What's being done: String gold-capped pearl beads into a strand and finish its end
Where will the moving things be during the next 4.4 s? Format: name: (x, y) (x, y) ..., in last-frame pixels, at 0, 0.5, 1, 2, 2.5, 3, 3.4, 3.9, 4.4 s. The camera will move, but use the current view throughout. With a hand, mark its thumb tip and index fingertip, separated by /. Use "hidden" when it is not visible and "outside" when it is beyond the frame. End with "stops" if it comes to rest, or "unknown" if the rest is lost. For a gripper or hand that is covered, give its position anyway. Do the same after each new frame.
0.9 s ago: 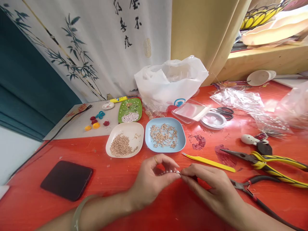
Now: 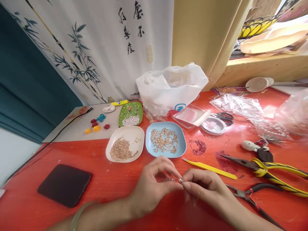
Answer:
gold-capped pearl bead strand: (172, 179) (173, 175) (168, 181) (170, 186) (174, 183) (176, 183) (131, 221) (152, 208) (157, 209)
left hand: (185, 185)/(181, 181) (173, 168)/(175, 169) (174, 170)/(176, 169) (174, 176)/(179, 172) (171, 179)/(173, 184) (172, 183)/(174, 189) (172, 180)/(177, 184) (178, 178)/(181, 169) (175, 169)/(177, 168)
right hand: (182, 182)/(183, 194) (184, 176)/(185, 186) (183, 175)/(182, 183) (185, 178)/(183, 184) (186, 180)/(181, 185) (184, 182)/(180, 186) (186, 180)/(182, 183) (183, 178)/(178, 175) (226, 174)/(219, 166)

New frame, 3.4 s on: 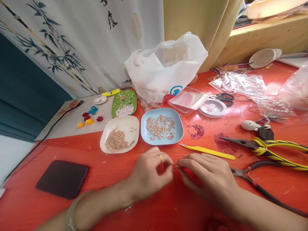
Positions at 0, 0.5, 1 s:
gold-capped pearl bead strand: (128, 208) (149, 194) (154, 195)
left hand: (169, 166)/(174, 169) (175, 163)/(178, 154) (172, 155)/(175, 154)
right hand: (183, 165)/(180, 168) (180, 163)/(175, 161) (226, 155)/(218, 148)

